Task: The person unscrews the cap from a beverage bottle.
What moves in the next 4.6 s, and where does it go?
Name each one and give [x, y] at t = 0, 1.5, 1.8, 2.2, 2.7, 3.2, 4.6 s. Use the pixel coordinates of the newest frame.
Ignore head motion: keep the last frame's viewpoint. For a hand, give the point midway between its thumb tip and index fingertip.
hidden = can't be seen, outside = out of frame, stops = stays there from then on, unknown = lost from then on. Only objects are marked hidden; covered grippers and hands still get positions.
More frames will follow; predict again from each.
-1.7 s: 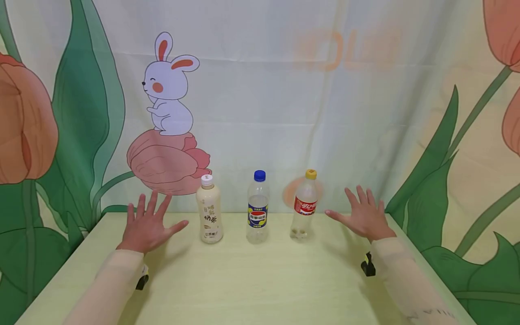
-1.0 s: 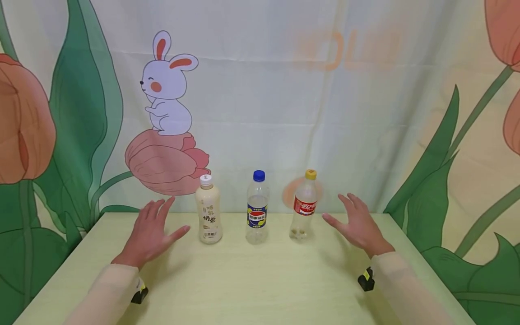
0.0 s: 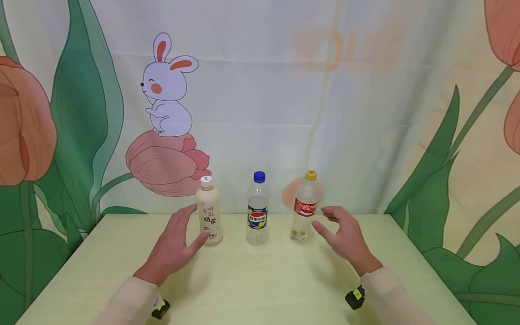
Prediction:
left hand: [204, 213] [240, 211] [243, 209] [248, 204] [250, 201] [252, 202] [255, 204]
right hand: [305, 211] [272, 197] [267, 192] [261, 181] [256, 171] [253, 173] [251, 173]

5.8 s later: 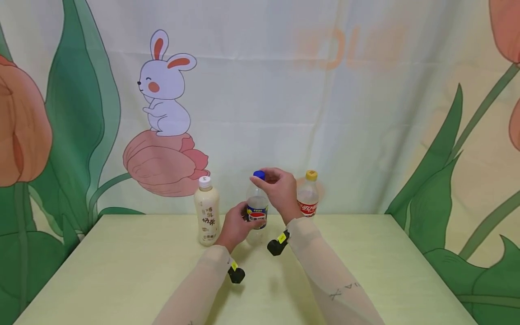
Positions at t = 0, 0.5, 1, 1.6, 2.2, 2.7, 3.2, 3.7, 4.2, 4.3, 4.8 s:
clear Pepsi bottle with blue label: [257, 210] [256, 212] [258, 218] [261, 228] [261, 234] [262, 237] [262, 238] [262, 240] [262, 241] stops
blue bottle cap: [259, 175] [259, 175] [262, 179] [264, 185] [264, 189] [265, 189] [266, 190] [265, 194] [265, 195] [265, 196] [266, 201]
left hand: [255, 205] [254, 206] [256, 211] [260, 219] [260, 224] [260, 227] [261, 228] [261, 230] [262, 232] stops
right hand: [250, 173] [250, 173] [252, 177] [254, 184] [253, 188] [254, 189] [255, 189] [254, 194] [254, 196] stops

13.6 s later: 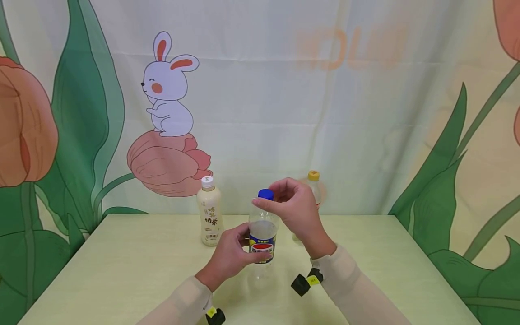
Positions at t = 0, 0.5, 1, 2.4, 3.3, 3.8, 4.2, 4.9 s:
clear Pepsi bottle with blue label: [262, 240] [262, 240] [261, 240] [258, 231] [258, 217] stops
blue bottle cap: [266, 195] [265, 194] [265, 194] [266, 195] [258, 242] [255, 258] [255, 263] [256, 268]
left hand: [261, 231] [261, 229] [261, 230] [258, 221] [254, 210] stops
right hand: [257, 194] [255, 190] [256, 190] [256, 192] [250, 234] [248, 248] [248, 254] [249, 258]

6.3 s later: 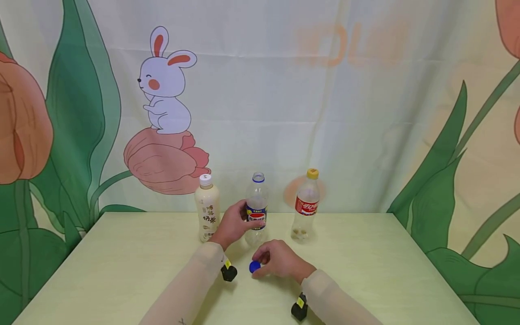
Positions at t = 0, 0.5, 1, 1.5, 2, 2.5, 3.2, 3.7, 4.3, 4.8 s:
left hand: [255, 206] [253, 204] [245, 209] [246, 217] [257, 222] [269, 227] [283, 215] [290, 205] [293, 198] [297, 197]
right hand: [248, 257] [250, 247] [257, 233] [264, 229] [279, 220] [298, 203] [308, 177] [304, 168] [302, 171] [299, 172]

